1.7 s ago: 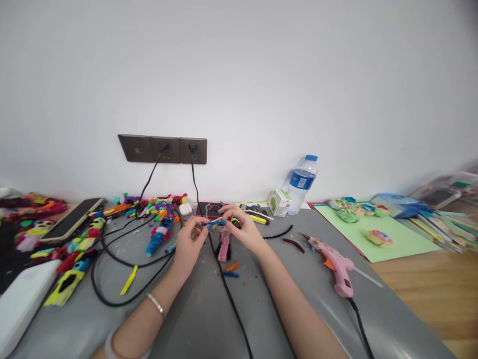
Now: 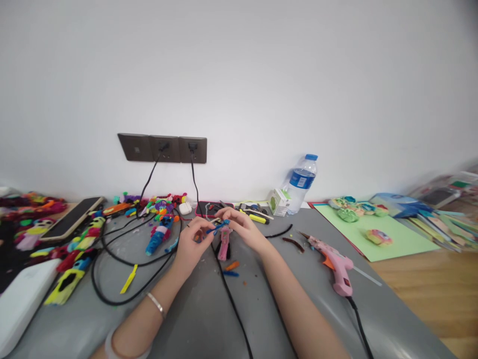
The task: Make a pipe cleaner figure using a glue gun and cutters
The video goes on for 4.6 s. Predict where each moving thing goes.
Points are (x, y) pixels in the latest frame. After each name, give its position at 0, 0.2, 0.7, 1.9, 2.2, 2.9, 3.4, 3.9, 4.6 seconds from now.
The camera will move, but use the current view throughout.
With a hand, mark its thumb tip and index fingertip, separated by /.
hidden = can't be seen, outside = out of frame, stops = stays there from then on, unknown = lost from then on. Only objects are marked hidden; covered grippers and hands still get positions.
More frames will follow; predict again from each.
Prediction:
blue pipe cleaner: (218, 226) (219, 228) (221, 229) (220, 234) (217, 229) (219, 235) (219, 237) (219, 237) (219, 231)
left hand: (212, 230)/(214, 230) (212, 232)/(215, 232) (213, 234)/(217, 234) (217, 237)/(217, 235) (212, 228)/(211, 223) (219, 234)/(215, 231) (222, 236)/(210, 234) (221, 234)/(214, 233) (217, 231)/(217, 230)
right hand: (225, 220)/(226, 225) (225, 220)/(226, 225) (224, 222)/(226, 225) (224, 228)/(224, 230) (224, 227)/(224, 229) (223, 233)/(222, 234) (223, 236)/(219, 232) (220, 233)/(220, 234) (221, 224)/(224, 226)

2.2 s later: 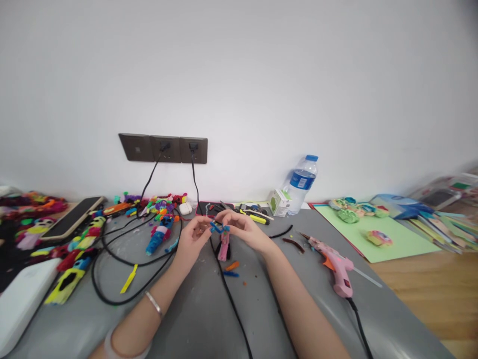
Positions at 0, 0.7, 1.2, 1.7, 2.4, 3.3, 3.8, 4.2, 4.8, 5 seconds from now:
left hand: (213, 228)/(211, 223) (220, 234)/(216, 231) (222, 236)/(211, 235) (221, 234)/(214, 234) (217, 231)/(217, 231) (213, 231)/(214, 227) (215, 234)/(217, 231) (216, 234)/(218, 233) stops
right hand: (224, 228)/(225, 229) (223, 233)/(222, 235) (223, 236)/(219, 233) (220, 234)/(220, 234) (221, 224)/(224, 227) (220, 227)/(222, 230) (219, 231)/(222, 235) (220, 234)/(222, 238) stops

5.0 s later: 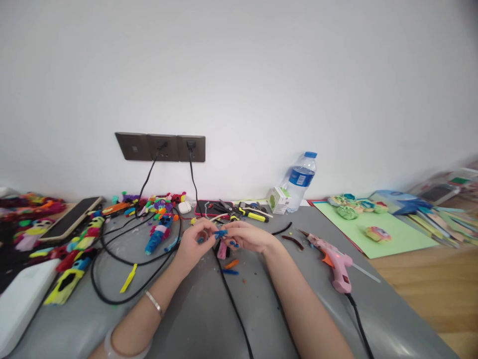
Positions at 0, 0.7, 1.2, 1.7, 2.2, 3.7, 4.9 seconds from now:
blue pipe cleaner: (220, 233) (221, 234) (221, 234) (222, 236) (221, 234) (221, 230) (219, 224)
pink glue gun: (335, 259) (335, 259) (335, 259) (335, 259) (335, 259) (332, 258) (240, 205)
right hand: (221, 235)/(223, 238) (221, 231)/(223, 238) (221, 236)/(225, 237) (221, 237)/(228, 239) (220, 235)/(225, 240) (325, 262)/(337, 277) (223, 223)/(225, 223)

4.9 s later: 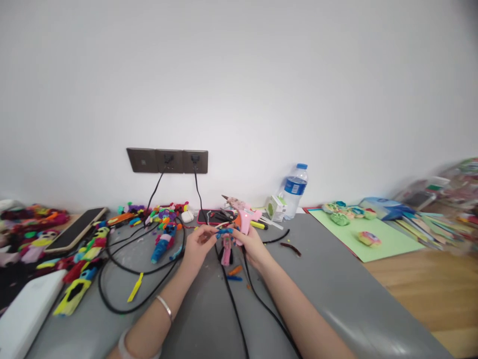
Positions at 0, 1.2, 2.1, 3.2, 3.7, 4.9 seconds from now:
blue pipe cleaner: (223, 231) (225, 236) (227, 238) (209, 226) stops
pink glue gun: (243, 212) (248, 216) (245, 218) (247, 222) stops
left hand: (218, 236)/(218, 233) (221, 241)/(221, 238) (220, 243)/(224, 242) (209, 230)/(207, 227) stops
right hand: (228, 231)/(229, 231) (230, 232)/(233, 233) (229, 234)/(233, 238) (247, 231)/(255, 251) (245, 232)/(248, 248) (243, 234)/(244, 244)

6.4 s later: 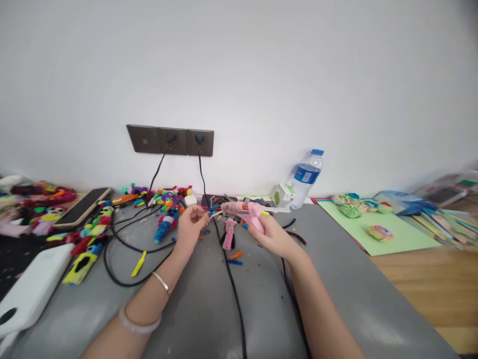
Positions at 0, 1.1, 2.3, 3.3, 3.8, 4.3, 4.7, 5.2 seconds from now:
blue pipe cleaner: (211, 212) (218, 213) (217, 212) (211, 207) (209, 205) (206, 203) (207, 209) (211, 210)
pink glue gun: (249, 211) (353, 266) (347, 265) stops
yellow and black pliers: (241, 215) (241, 215) (244, 211) (246, 221) (255, 203) (238, 209) (237, 212) (237, 214)
left hand: (210, 214)/(202, 214) (212, 218)/(212, 213) (213, 216)/(212, 212) (207, 210)/(206, 208) (204, 206)/(203, 206) (202, 205)/(201, 205) (205, 208)/(206, 208) (208, 209)/(210, 210)
right hand: (244, 225)/(249, 231) (344, 255)/(340, 273) (241, 221)/(251, 206) (252, 227)/(243, 226) (252, 217)/(247, 209) (241, 219)/(237, 206) stops

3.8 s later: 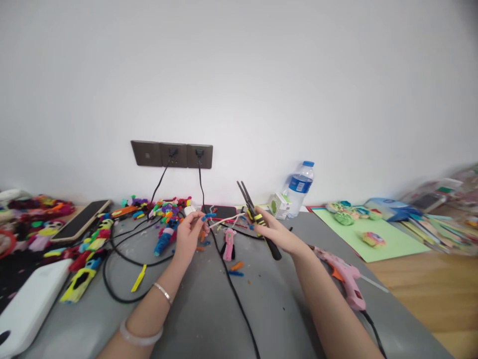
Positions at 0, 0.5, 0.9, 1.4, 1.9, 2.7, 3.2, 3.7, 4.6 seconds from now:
blue pipe cleaner: (209, 215) (206, 214) (208, 219) (211, 221) (212, 221) (231, 193) (240, 186) (216, 206) (210, 215)
yellow and black pliers: (254, 213) (238, 219) (237, 222) (237, 224) (237, 224) (248, 210) (255, 208) (237, 222) (232, 228)
left hand: (205, 217)/(204, 217) (203, 216)/(202, 216) (206, 219)/(207, 219) (209, 220)/(210, 220) (210, 220)/(209, 221) (203, 216)/(206, 218) (208, 218)/(212, 222) (213, 222)/(216, 230) (214, 222)/(213, 218)
right hand: (251, 227)/(246, 219) (241, 229)/(237, 216) (239, 232)/(235, 217) (239, 231)/(235, 219) (241, 232)/(236, 220) (249, 220)/(247, 213) (255, 219)/(253, 217) (237, 230)/(235, 224) (234, 238)/(227, 226)

